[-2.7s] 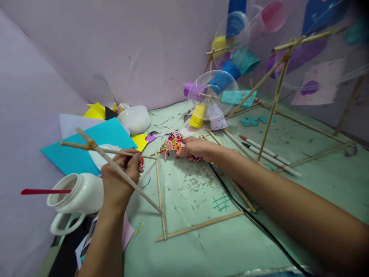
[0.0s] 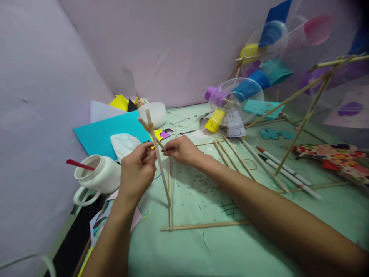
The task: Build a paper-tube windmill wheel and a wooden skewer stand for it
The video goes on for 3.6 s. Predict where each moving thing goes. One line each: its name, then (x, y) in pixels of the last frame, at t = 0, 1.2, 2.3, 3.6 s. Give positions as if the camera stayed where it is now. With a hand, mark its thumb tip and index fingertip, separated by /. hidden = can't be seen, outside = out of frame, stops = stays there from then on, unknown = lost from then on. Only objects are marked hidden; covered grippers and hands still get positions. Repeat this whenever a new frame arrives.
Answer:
tied pair of crossed skewers: (156, 146) (158, 150) (154, 149) (148, 154)
left hand: (157, 154)/(158, 149) (167, 192)/(169, 201) (168, 194)/(169, 202) (165, 181)/(161, 179)

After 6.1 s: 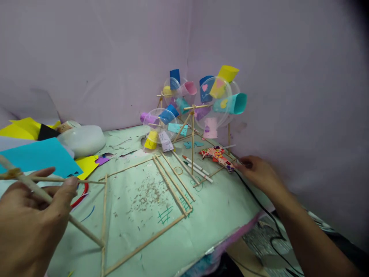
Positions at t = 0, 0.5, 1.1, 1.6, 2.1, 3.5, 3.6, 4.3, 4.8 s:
floral hot glue gun: (218, 156) (202, 172) (166, 207) (135, 225) (134, 226) (132, 179) (129, 173) (122, 176) (121, 175)

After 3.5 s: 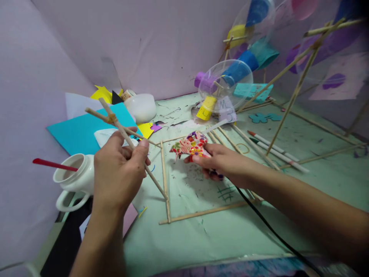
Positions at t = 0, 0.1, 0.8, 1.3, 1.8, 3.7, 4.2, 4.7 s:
floral hot glue gun: (192, 145) (187, 138) (179, 141) (178, 140) (179, 140) outside (342, 135) (337, 135)
right hand: (191, 159)/(191, 160) (187, 148)/(186, 151) (179, 151)/(180, 151) (177, 152)/(178, 151) (177, 152)/(179, 150) outside/(367, 148) (340, 147)/(338, 141) (297, 190)/(287, 173)

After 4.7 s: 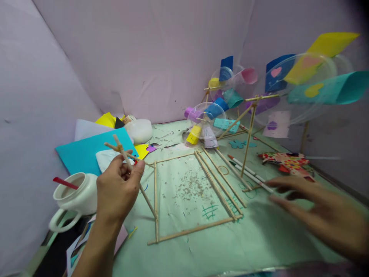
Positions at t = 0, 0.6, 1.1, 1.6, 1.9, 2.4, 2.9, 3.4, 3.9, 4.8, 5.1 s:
tied pair of crossed skewers: (130, 165) (122, 166) (122, 166) (123, 166) (126, 167) (127, 167) (126, 159) (132, 152) (131, 155) (136, 155) (136, 154)
square skewer base frame: (185, 193) (179, 195) (182, 199) (183, 198) (186, 199) (188, 207) (183, 187) (177, 180) stops
left hand: (146, 160)/(137, 154) (131, 163)/(129, 160) (134, 164)/(130, 159) (137, 164)/(131, 158) (139, 164)/(132, 158) (140, 165)/(134, 159) (139, 154)/(133, 149) (144, 152)/(136, 148) (144, 172)/(144, 175) (144, 175)/(143, 184) (144, 175)/(143, 184)
right hand: (262, 208)/(255, 194) (220, 221)/(207, 220) (224, 235)/(218, 241) (223, 216)/(214, 217) (167, 160)/(166, 159) (161, 165)/(163, 164) (157, 155)/(158, 155) (157, 153)/(156, 151) (145, 158)/(143, 156) stops

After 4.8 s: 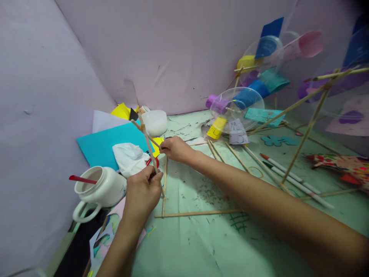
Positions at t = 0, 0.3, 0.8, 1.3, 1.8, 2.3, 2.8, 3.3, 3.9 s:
tied pair of crossed skewers: (150, 149) (151, 148) (150, 148) (150, 149) (150, 149) (150, 148) (146, 149) (147, 148) (126, 160)
square skewer base frame: (197, 180) (197, 180) (197, 180) (197, 180) (197, 180) (197, 180) (197, 180) (197, 180) (180, 185)
left hand: (160, 173)/(159, 182) (161, 173)/(159, 182) (160, 173)/(158, 182) (160, 173)/(159, 181) (160, 173)/(159, 180) (163, 172)/(158, 181) (162, 173)/(160, 178) (162, 172)/(158, 182) (144, 183)/(141, 194)
right hand: (162, 151)/(160, 152) (162, 151)/(160, 152) (162, 151)/(160, 152) (162, 151)/(160, 152) (162, 151)/(161, 152) (163, 151)/(161, 151) (173, 152)/(170, 150) (249, 192)/(247, 197) (220, 195)/(221, 200)

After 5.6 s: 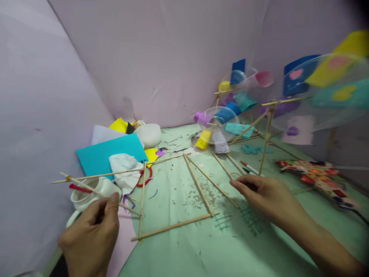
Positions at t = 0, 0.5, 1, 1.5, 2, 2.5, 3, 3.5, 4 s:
single wooden skewer: (212, 181) (219, 179) (213, 182) (190, 153) (179, 160) (180, 164) (180, 162) (182, 163) (183, 162)
single wooden skewer: (232, 179) (251, 185) (246, 186) (252, 190) (202, 149) (203, 158) (200, 157) (206, 156) (209, 153)
left hand: (117, 196)/(115, 201) (212, 174)/(206, 178) (212, 176)/(206, 172) (186, 163)/(186, 165) (178, 166)/(180, 173) (179, 168)/(180, 176) (177, 170)/(180, 176) (179, 170)/(181, 177) (180, 170)/(181, 179)
right hand: (232, 181)/(233, 188) (248, 182)/(247, 187) (239, 183)/(236, 183) (227, 178)/(227, 181) (200, 163)/(193, 157) (195, 159)/(191, 161) (190, 155)/(184, 146) (191, 148)/(182, 142) (187, 140)/(188, 146)

